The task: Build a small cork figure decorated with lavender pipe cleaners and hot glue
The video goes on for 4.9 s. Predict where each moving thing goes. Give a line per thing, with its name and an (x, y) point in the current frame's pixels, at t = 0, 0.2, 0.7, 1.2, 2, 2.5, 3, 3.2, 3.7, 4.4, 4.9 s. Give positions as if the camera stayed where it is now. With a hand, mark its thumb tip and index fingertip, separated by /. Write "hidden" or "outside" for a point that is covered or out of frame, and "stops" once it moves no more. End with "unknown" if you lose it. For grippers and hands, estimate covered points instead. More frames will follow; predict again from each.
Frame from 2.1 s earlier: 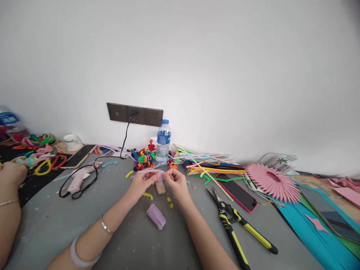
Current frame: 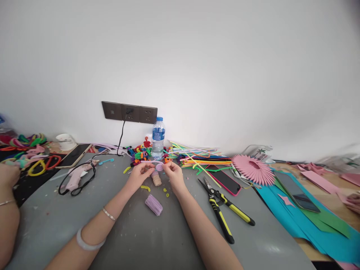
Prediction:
left hand: (156, 169)/(155, 168) (157, 171)/(155, 169) (159, 171)/(156, 170) (158, 170)/(155, 169) (156, 173)/(157, 173) (158, 173)/(157, 172) (159, 173)/(157, 171) (159, 173)/(156, 171) (158, 173)/(156, 171) (158, 171)/(155, 169) (158, 172)/(147, 170)
right hand: (163, 165)/(166, 171) (163, 165)/(167, 171) (161, 167)/(165, 173) (160, 167)/(163, 173) (158, 174)/(159, 175) (158, 175)/(161, 178) (158, 173)/(160, 177) (158, 174)/(161, 177) (157, 174)/(160, 177) (160, 170)/(165, 174) (158, 171)/(163, 175)

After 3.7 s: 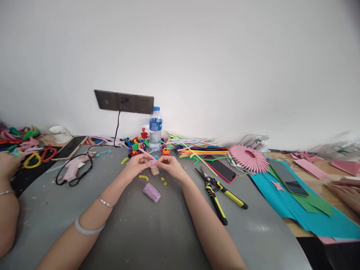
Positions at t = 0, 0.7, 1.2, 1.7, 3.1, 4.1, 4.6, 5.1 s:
left hand: (155, 162)/(153, 161) (155, 161)/(152, 159) (155, 161)/(144, 160) (154, 158)/(153, 159) (156, 159)/(154, 160) (155, 159)/(152, 163) (155, 159)/(153, 162) (158, 164)/(152, 170)

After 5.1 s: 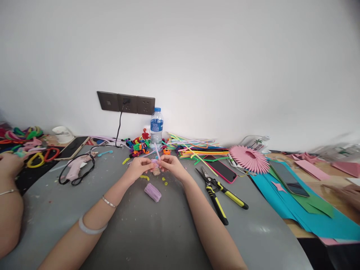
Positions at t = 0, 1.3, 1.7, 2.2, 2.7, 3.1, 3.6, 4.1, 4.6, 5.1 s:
lavender pipe cleaner coil with tail: (155, 162) (153, 158) (154, 159) (151, 156) (151, 156) (153, 157) (155, 159) (156, 161) (161, 155) (164, 150)
lavender pipe cleaner bundle: (153, 193) (153, 193) (153, 193) (153, 193) (153, 193) (153, 193) (153, 193) (153, 193) (153, 193) (155, 183)
left hand: (159, 164)/(153, 170) (155, 158)/(152, 157) (156, 159)/(152, 159) (152, 156)/(149, 155) (153, 156)/(149, 155) (154, 157)/(150, 156) (155, 158)/(153, 157) (156, 160)/(153, 161) (159, 174)/(158, 168) (158, 191)/(160, 185)
right hand: (157, 161)/(159, 164) (157, 160)/(160, 162) (158, 159)/(160, 161) (161, 158)/(162, 157) (161, 159)/(162, 157) (159, 160)/(161, 158) (160, 156)/(159, 158) (158, 161)/(158, 162) (163, 154)/(164, 158) (167, 152)/(167, 155)

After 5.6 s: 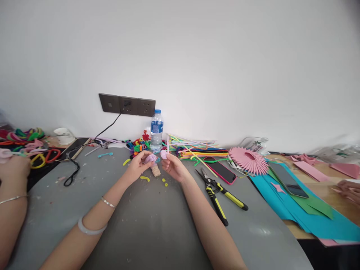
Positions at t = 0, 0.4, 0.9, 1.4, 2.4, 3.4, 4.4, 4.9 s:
lavender pipe cleaner coil with tail: (164, 154) (158, 159) (157, 161) (154, 158) (153, 165) (147, 156) (152, 162) (156, 163)
lavender pipe cleaner bundle: (150, 159) (149, 161) (145, 163) (144, 161) (151, 167) (149, 164) (153, 170) (154, 166)
left hand: (155, 163)/(153, 157) (154, 164)/(153, 159) (155, 163)/(153, 163) (155, 160)/(152, 162) (156, 170)/(157, 162) (150, 154)/(154, 160) (154, 157)/(159, 165) (155, 160)/(158, 162)
right hand: (165, 155)/(166, 158) (160, 159)/(162, 164) (158, 160)/(161, 164) (158, 159)/(159, 162) (156, 164)/(160, 167) (160, 157)/(159, 156) (155, 163)/(156, 162) (159, 159)/(157, 156)

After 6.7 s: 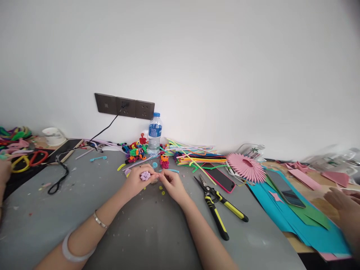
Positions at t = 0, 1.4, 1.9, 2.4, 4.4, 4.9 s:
pink hot glue gun: outside outside outside outside (54, 170) (52, 150)
right hand: (158, 174)/(162, 184) (161, 175)/(159, 187) (161, 178)/(160, 191) (163, 175)/(163, 187) (43, 195)/(50, 181) (62, 167)/(75, 153)

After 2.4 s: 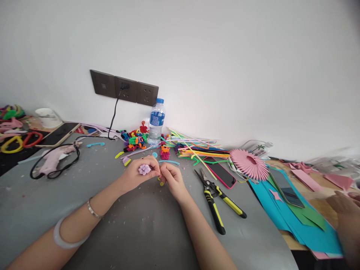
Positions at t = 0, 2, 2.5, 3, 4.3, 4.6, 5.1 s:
lavender pipe cleaner bundle: (144, 170) hidden hidden (141, 151) (147, 153) stops
pink hot glue gun: (53, 159) (57, 154) (55, 132) (158, 140) (169, 168) stops
right hand: (162, 166)/(162, 178) (36, 178)/(43, 164) (50, 150)/(65, 136) (147, 159)/(143, 166) (164, 174)/(155, 175) (165, 174)/(158, 176) (165, 174)/(159, 178)

